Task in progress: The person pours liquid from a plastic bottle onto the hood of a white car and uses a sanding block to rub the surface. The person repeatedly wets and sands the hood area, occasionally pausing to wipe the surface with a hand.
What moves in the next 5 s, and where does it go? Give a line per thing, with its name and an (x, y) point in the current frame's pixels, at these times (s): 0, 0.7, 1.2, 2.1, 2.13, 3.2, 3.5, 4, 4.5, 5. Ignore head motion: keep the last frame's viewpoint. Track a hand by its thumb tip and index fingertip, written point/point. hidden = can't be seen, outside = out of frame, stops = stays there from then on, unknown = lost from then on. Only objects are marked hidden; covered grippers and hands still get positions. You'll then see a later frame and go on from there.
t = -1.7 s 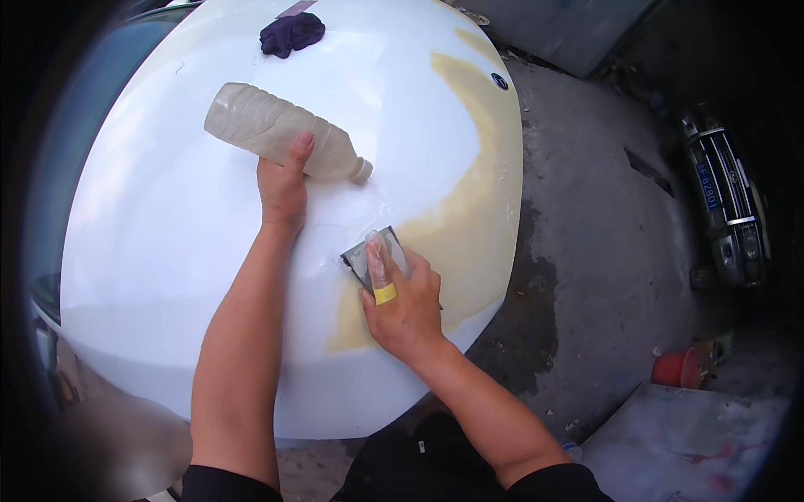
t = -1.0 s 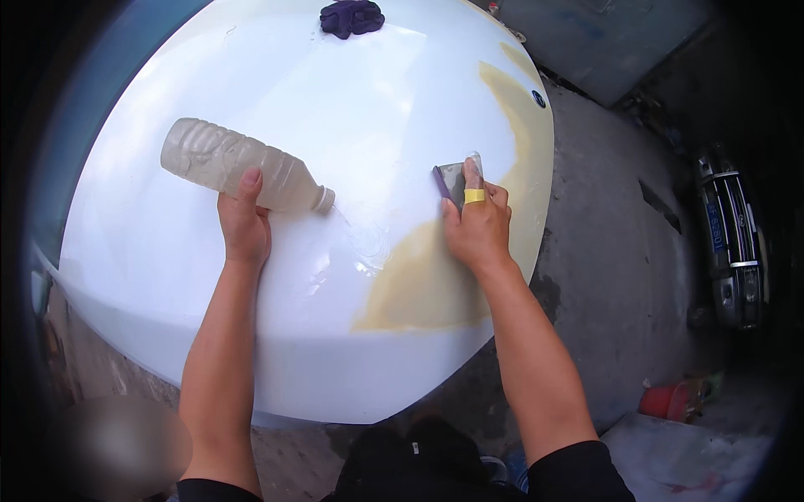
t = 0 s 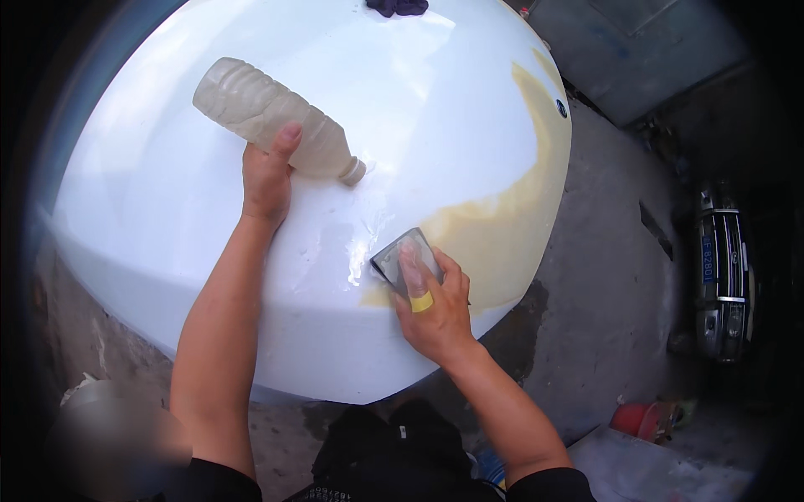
clear plastic water bottle: (276, 120) (274, 120) (275, 124) (280, 124) (281, 121) (268, 125) (277, 125) (275, 127) (271, 129) (421, 99)
sanding block with purple sandpaper: (411, 269) (384, 250) (398, 303) (397, 299) (386, 285) (427, 253) (491, 182) (518, 185) (535, 172) (534, 170)
left hand: (289, 123)/(298, 108) (291, 119)/(296, 108) (291, 117)/(297, 108) (297, 120)/(302, 110) (296, 118)/(302, 108) (277, 127)/(284, 112) (278, 129)/(285, 112) (276, 131)/(282, 114) (273, 133)/(281, 116) (436, 108)/(419, 95)
right hand: (408, 283)/(412, 233) (393, 284)/(374, 247) (404, 321)/(375, 301) (403, 314)/(377, 296) (392, 303)/(366, 283) (419, 271)/(432, 222) (465, 207)/(494, 169) (493, 205)/(523, 176) (513, 189)/(542, 168) (509, 185)/(536, 164)

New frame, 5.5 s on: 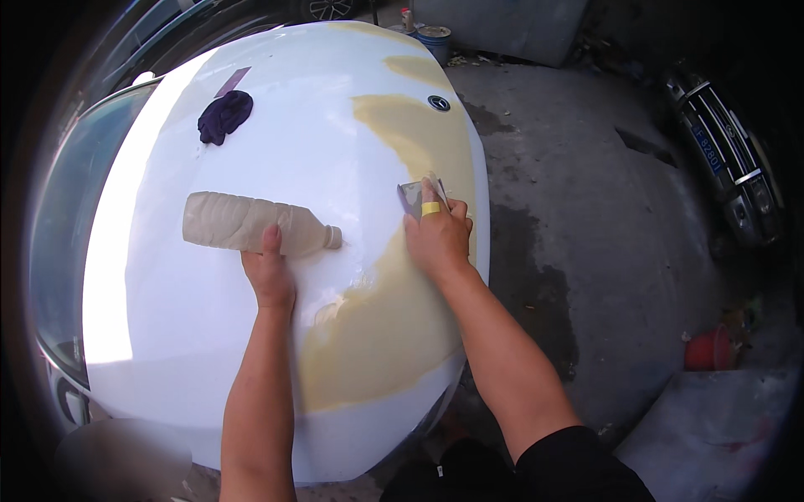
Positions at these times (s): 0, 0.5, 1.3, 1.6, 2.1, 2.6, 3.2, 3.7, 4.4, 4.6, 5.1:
sanding block with purple sandpaper: (423, 202) (419, 215) (420, 202) (372, 304) (412, 306) (426, 313) (432, 308) (435, 289) (453, 243) (460, 192) (463, 189)
left hand: (269, 227)/(268, 212) (270, 227)/(267, 212) (264, 226)/(266, 213) (268, 227)/(266, 215) (263, 228)/(265, 217) (257, 229)/(260, 216) (255, 229)/(255, 218) (257, 230)/(258, 219) (252, 229)/(253, 218) (248, 226)/(254, 216) (241, 224)/(247, 216)
right hand: (402, 233)/(420, 190) (398, 245)/(415, 200) (400, 232)/(418, 188) (371, 320)/(377, 272) (404, 321)/(412, 275) (417, 326)/(423, 281) (423, 327)/(429, 286) (428, 307)/(432, 267) (441, 269)/(450, 229) (450, 225)/(460, 190) (453, 223)/(461, 190)

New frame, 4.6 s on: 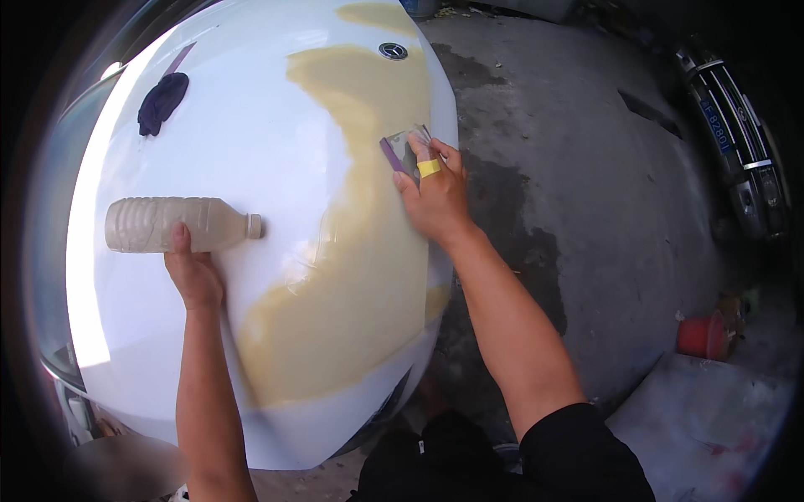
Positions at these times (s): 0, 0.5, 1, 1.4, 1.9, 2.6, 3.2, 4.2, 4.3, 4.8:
sanding block with purple sandpaper: (411, 156) (416, 151) (422, 151) (417, 225) (412, 247) (386, 146) (368, 196) (353, 158) (346, 251) (365, 185)
left hand: (173, 225)/(186, 208) (167, 223)/(181, 208) (164, 222)/(178, 208) (163, 228)/(178, 212) (165, 230)/(177, 214) (174, 224)/(184, 209) (178, 224)/(187, 208) (190, 217)/(200, 198) stops
right hand: (400, 195)/(410, 152) (404, 192)/(412, 153) (407, 185)/(422, 145) (403, 253)/(417, 207) (401, 273)/(407, 232) (377, 189)/(380, 144) (365, 227)/(368, 181) (350, 200)/(356, 153) (345, 273)/(338, 229) (362, 214)/(367, 167)

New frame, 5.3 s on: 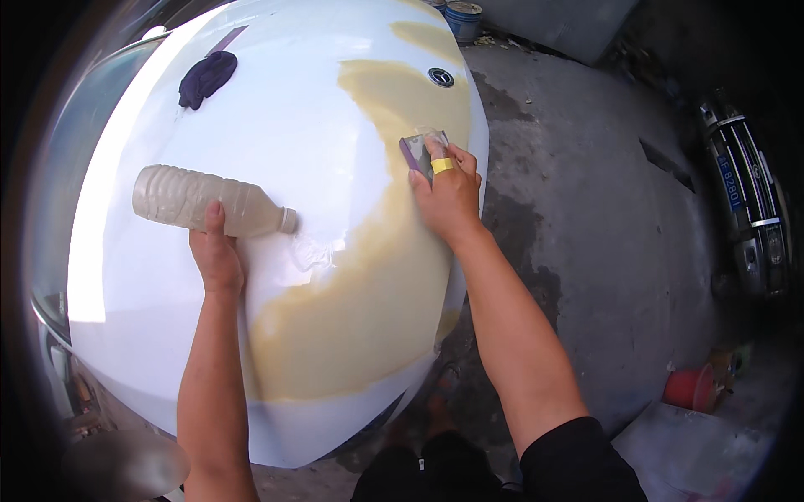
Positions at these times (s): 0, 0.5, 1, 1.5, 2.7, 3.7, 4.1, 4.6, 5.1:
sanding block with purple sandpaper: (427, 157) (461, 151) (467, 154) (469, 156) (388, 225) (376, 201) (436, 172) (452, 182) (452, 204)
left hand: (211, 202)/(219, 188) (206, 205)/(214, 192) (202, 206)/(214, 195) (203, 208)/(212, 195) (214, 204)/(221, 190) (222, 197)/(228, 181) (220, 198)/(227, 182) (212, 200)/(222, 186) (197, 212)/(208, 198)
right hand: (416, 194)/(429, 154) (445, 179)/(463, 145) (449, 181)/(470, 148) (448, 185)/(467, 152) (379, 251)/(386, 208) (369, 232)/(377, 187) (419, 202)/(439, 163) (435, 213)/(455, 175) (439, 227)/(460, 187)

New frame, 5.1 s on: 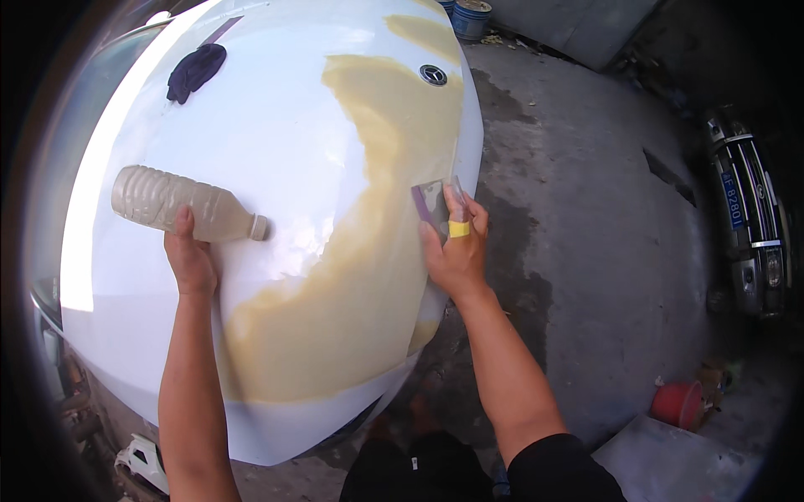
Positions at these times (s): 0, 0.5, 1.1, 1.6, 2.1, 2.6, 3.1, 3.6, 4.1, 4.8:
clear plastic water bottle: (188, 206) (192, 199) (147, 349) (278, 423) (355, 437) (389, 435) (441, 441) (363, 464) (336, 472) (297, 481)
sanding block with purple sandpaper: (440, 208) (501, 297) (393, 187) (375, 158) stops
left hand: (180, 206)/(193, 191) (191, 199)/(200, 185) (179, 350)/(146, 306) (262, 402)/(262, 400) (317, 419)/(306, 384) (335, 300)/(281, 257) (448, 305)/(444, 256) (233, 342)/(188, 317) (284, 352)/(240, 306) (200, 359)/(162, 341)
right hand: (427, 230)/(451, 191) (532, 285)/(521, 257) (394, 211)/(399, 157) (337, 332)/(352, 269) (354, 446)/(373, 384) (394, 446)/(414, 391) (450, 454)/(472, 406) (372, 475)/(373, 420) (341, 484)/(335, 428) (301, 493)/(291, 439)

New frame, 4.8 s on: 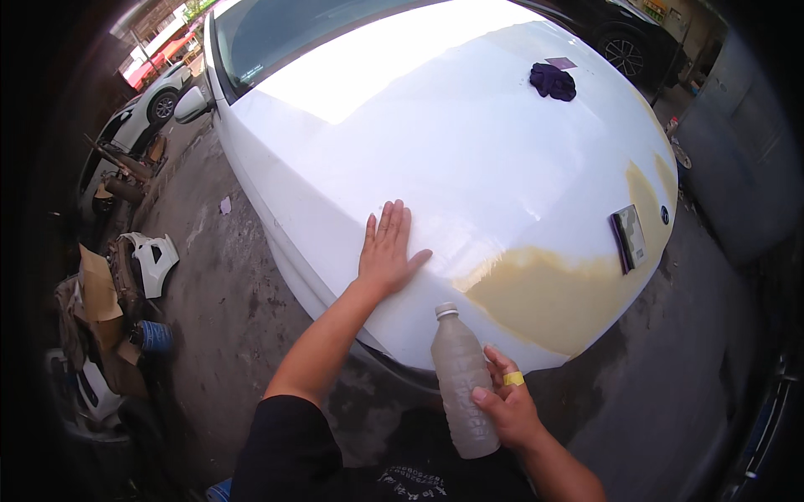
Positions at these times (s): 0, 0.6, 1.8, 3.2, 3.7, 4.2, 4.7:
clear plastic water bottle: (462, 384) (447, 385) (495, 413) (504, 434) (497, 431) (493, 427) (476, 421)
left hand: (419, 247)/(394, 207) (358, 242)/(328, 212) (381, 251)/(350, 221) (382, 300)/(328, 278) (360, 299)/(327, 280) (405, 326)/(388, 297) (340, 240)/(305, 225)
right hand: (473, 392)/(482, 352) (458, 393)/(466, 352) (506, 423)/(519, 379) (519, 439)/(522, 401) (512, 436)/(512, 398) (504, 433)/(511, 391) (484, 430)/(496, 383)

